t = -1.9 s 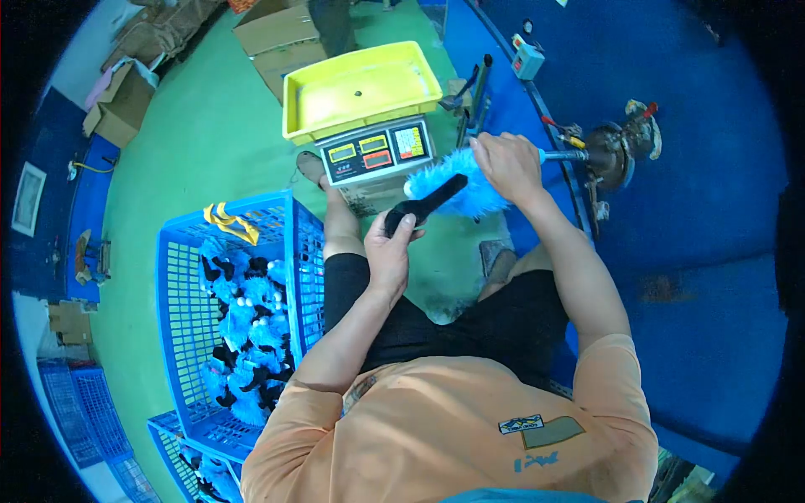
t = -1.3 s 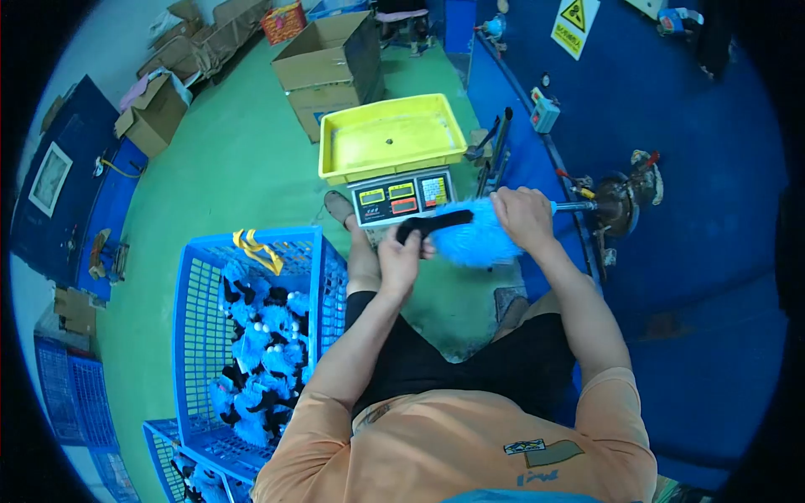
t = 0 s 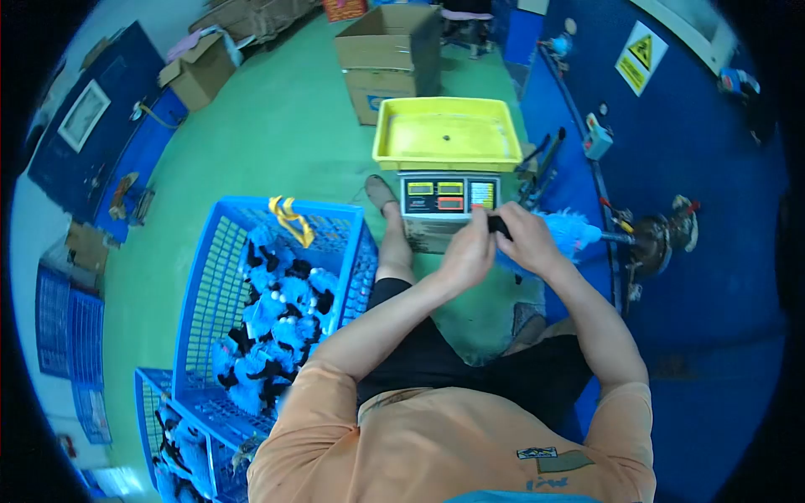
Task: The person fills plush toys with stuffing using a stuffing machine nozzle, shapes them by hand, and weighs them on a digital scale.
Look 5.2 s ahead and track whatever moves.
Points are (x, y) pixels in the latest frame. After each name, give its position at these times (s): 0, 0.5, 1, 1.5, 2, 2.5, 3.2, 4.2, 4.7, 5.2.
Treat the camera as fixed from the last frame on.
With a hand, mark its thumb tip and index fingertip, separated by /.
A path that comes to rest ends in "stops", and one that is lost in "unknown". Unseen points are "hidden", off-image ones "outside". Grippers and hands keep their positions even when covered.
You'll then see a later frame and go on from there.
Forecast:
blue furry plush toy with black limbs: (541, 239) (539, 241) (536, 247) (540, 242) (541, 241) (534, 245) (567, 234) (607, 245) (596, 241) (577, 240)
left hand: (493, 237)/(488, 216) (488, 232)/(483, 217) (481, 240)/(482, 221) (490, 245)/(494, 227) (502, 243)/(495, 225) (468, 246)/(462, 238) (532, 231)/(523, 209) (537, 234)/(544, 239) (536, 218)/(534, 223) (492, 218)/(494, 220)
right hand: (497, 234)/(495, 216) (500, 232)/(499, 218) (498, 229)/(503, 225) (500, 223)/(505, 224) (503, 208)/(504, 204) (545, 227)/(549, 216) (574, 259)/(577, 249) (592, 238)/(594, 227) (573, 235)/(579, 226) (539, 236)/(553, 225)

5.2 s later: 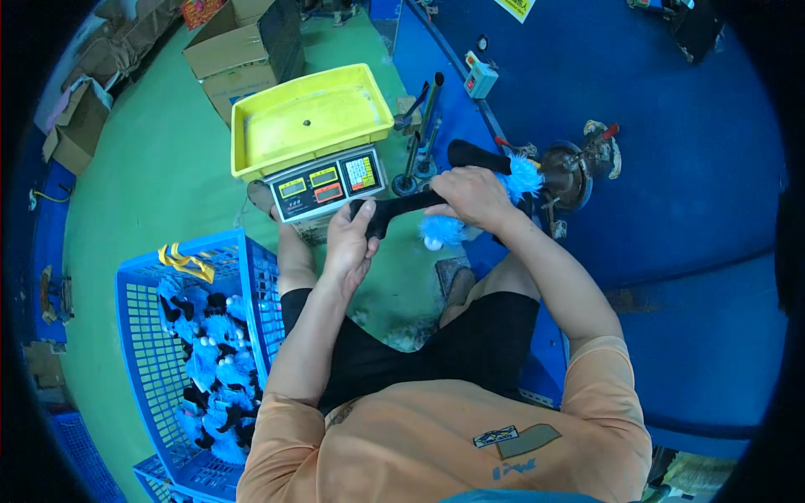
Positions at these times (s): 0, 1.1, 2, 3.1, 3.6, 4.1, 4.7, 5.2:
blue furry plush toy with black limbs: (475, 201) (481, 186) (475, 189) (454, 183) (445, 169) (439, 172) (476, 196) (470, 199)
left hand: (367, 206)/(371, 206) (442, 207)/(433, 189) (445, 209)/(432, 186) (402, 171)/(404, 164) (398, 174)/(406, 168) (399, 182)/(407, 172) (420, 181)/(421, 172) (409, 179)/(407, 169)
right hand: (430, 207)/(443, 191) (469, 128)/(477, 117) (415, 107)/(425, 111) (449, 185)/(451, 178) (429, 169)/(431, 169) (429, 172)/(433, 170) (466, 186)/(475, 182) (474, 227)/(478, 202)

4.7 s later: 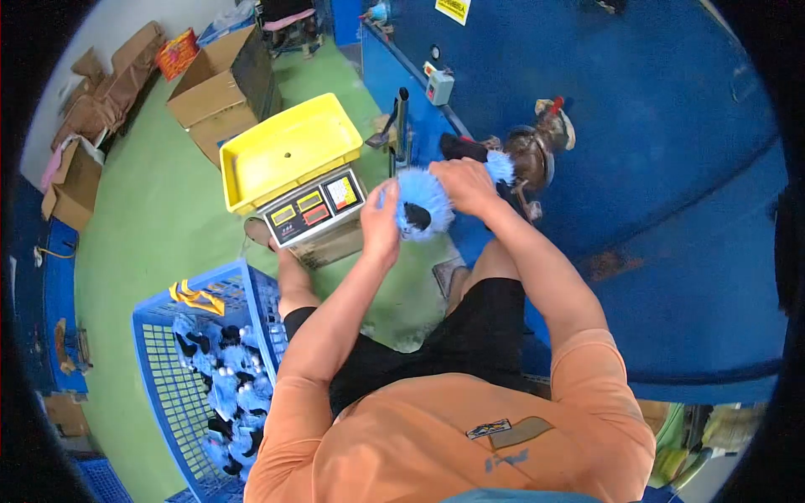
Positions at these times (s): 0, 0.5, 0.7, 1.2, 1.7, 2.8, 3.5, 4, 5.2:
blue furry plush toy with black limbs: (443, 194) (439, 197) (432, 182) (439, 185) (436, 197) (425, 188) (436, 190) (436, 185) (416, 195)
left hand: (388, 189)/(390, 181) (379, 189)/(379, 181) (376, 180)/(382, 176) (379, 202)/(395, 207) (388, 217)/(400, 210) (379, 197)/(373, 185) (410, 214)/(390, 195) (406, 210)/(388, 185) (374, 213)/(366, 206)
right hand: (433, 186)/(441, 181) (445, 221)/(442, 198) (482, 264)/(490, 242) (489, 281)/(495, 262) (437, 229)/(416, 184) (415, 162)/(431, 169) (440, 152)/(451, 159) (437, 151)/(450, 158) (415, 160)/(428, 164)

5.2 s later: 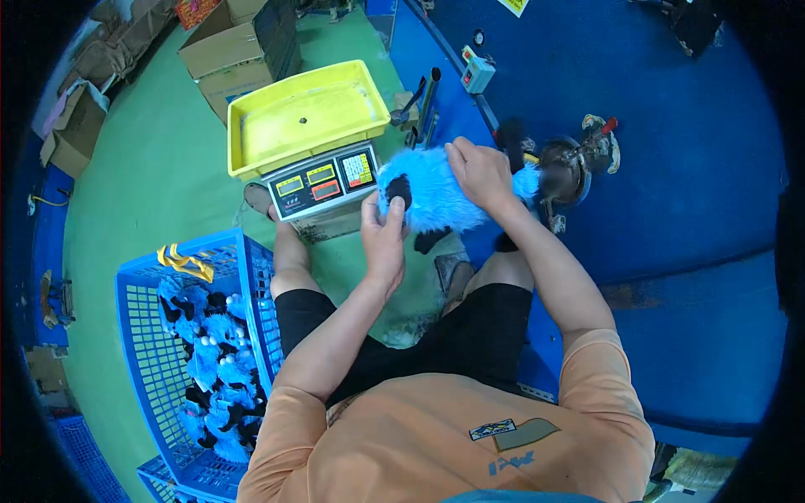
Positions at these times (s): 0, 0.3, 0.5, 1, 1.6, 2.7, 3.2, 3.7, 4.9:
blue furry plush toy with black limbs: (445, 189) (423, 194) (459, 184) (423, 189) (407, 203) (401, 195) (392, 205) (387, 198) (299, 118)
left hand: (397, 201)/(387, 192) (378, 212)/(368, 202) (425, 199)/(403, 184) (383, 217)/(349, 200) (418, 220)/(411, 211) (410, 216)/(403, 211) (404, 223)/(407, 227) (403, 220)/(403, 225) (309, 153)/(316, 162)
right hand: (451, 150)/(463, 157) (430, 155)/(442, 161) (472, 147)/(482, 156) (431, 155)/(442, 164) (429, 177)/(444, 176) (439, 169)/(450, 174) (434, 168)/(437, 172) (432, 165)/(436, 172) (457, 150)/(464, 157)

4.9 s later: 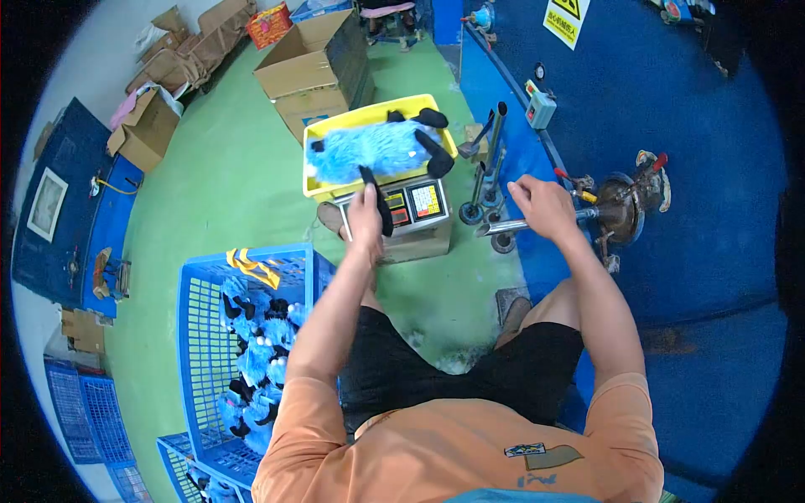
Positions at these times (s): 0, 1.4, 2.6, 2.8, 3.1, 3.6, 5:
blue furry plush toy with black limbs: (371, 150) (371, 151) (385, 258) (407, 247) (488, 226) (508, 218) (448, 226)
left hand: (380, 182)/(386, 191) (367, 174)/(370, 189) (349, 268)/(379, 258) (387, 264)/(409, 260) (499, 241)/(503, 251) (528, 241)/(529, 253) (464, 248)/(465, 266)
right hand: (516, 188)/(523, 194) (519, 180)/(527, 189) (451, 262)/(448, 248) (490, 239)/(490, 221) (587, 191)/(595, 179) (543, 180)/(553, 190) (483, 190)/(496, 201)

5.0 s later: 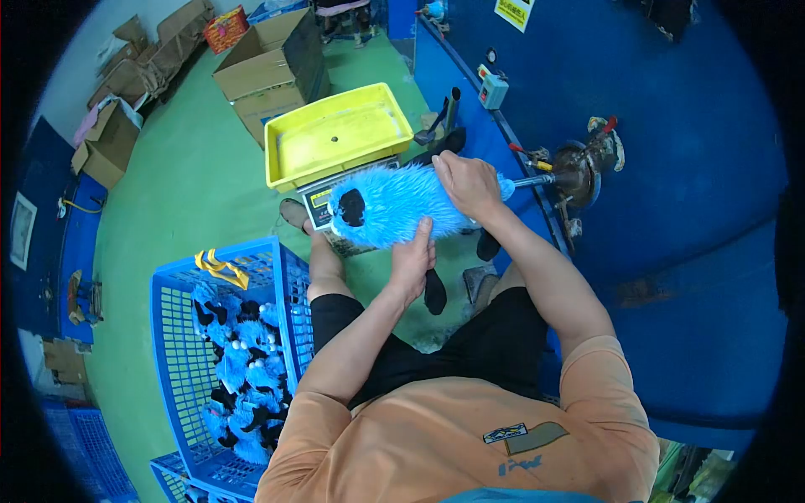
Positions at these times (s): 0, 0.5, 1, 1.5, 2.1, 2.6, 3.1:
blue furry plush toy with black limbs: (409, 202) (290, 127) (333, 138) stops
left hand: (426, 219)/(429, 237) (280, 139)/(295, 162) (323, 177)/(341, 180) (372, 263)/(375, 271) (364, 264)/(367, 271) (368, 267)/(371, 273) (365, 273)/(371, 274)
right hand: (440, 161)/(453, 172) (466, 161)/(478, 171) (466, 161)/(475, 162) unknown

